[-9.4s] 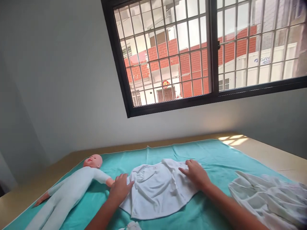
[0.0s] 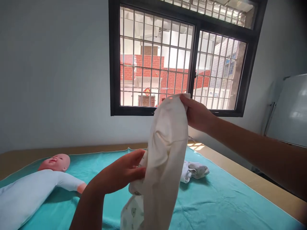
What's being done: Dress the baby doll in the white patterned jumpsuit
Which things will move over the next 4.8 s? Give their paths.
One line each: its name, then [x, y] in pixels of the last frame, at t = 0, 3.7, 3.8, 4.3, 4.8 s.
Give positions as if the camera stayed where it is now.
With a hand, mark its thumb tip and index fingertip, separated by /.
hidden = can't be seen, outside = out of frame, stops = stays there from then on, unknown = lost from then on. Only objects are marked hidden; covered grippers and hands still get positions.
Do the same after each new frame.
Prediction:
white patterned jumpsuit: [161, 169] [156, 196] [140, 201] [132, 200] [135, 192]
left hand: [152, 170]/[156, 159] [113, 155]/[101, 169] [113, 161]/[109, 169] [116, 172]/[113, 170] [123, 170]/[119, 165]
right hand: [181, 93]/[172, 101] [172, 149]/[173, 158] [156, 158]/[157, 166] [157, 162]/[154, 164] [153, 159]/[153, 153]

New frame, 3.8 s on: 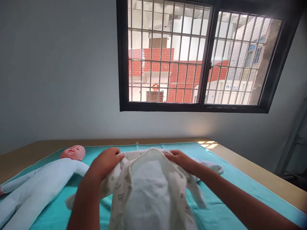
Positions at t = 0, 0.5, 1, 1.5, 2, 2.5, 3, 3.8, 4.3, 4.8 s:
white patterned jumpsuit: [149, 195] [140, 193] [144, 187] stops
left hand: [123, 155]/[118, 162] [125, 165]/[123, 164] [132, 164]/[128, 158] [139, 153]/[136, 149] [139, 149]/[137, 148] stops
right hand: [165, 155]/[166, 162] [165, 159]/[163, 160] [162, 155]/[161, 150] [160, 151]/[159, 148] [162, 146]/[162, 150] [163, 149]/[162, 146] [164, 148]/[162, 145] [169, 146]/[167, 144] [173, 144]/[172, 141] [172, 143]/[171, 143]

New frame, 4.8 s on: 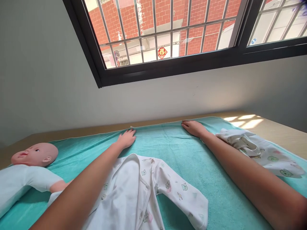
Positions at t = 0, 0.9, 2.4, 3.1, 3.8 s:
left hand: [136, 136]/[136, 131] [148, 130]/[148, 127] [148, 130]/[147, 127] [148, 130]/[147, 127] [150, 132]/[151, 128]
right hand: [180, 125]/[179, 125] [174, 126]/[173, 122] [165, 126]/[166, 123] [161, 129]/[162, 125] [164, 125]/[165, 123]

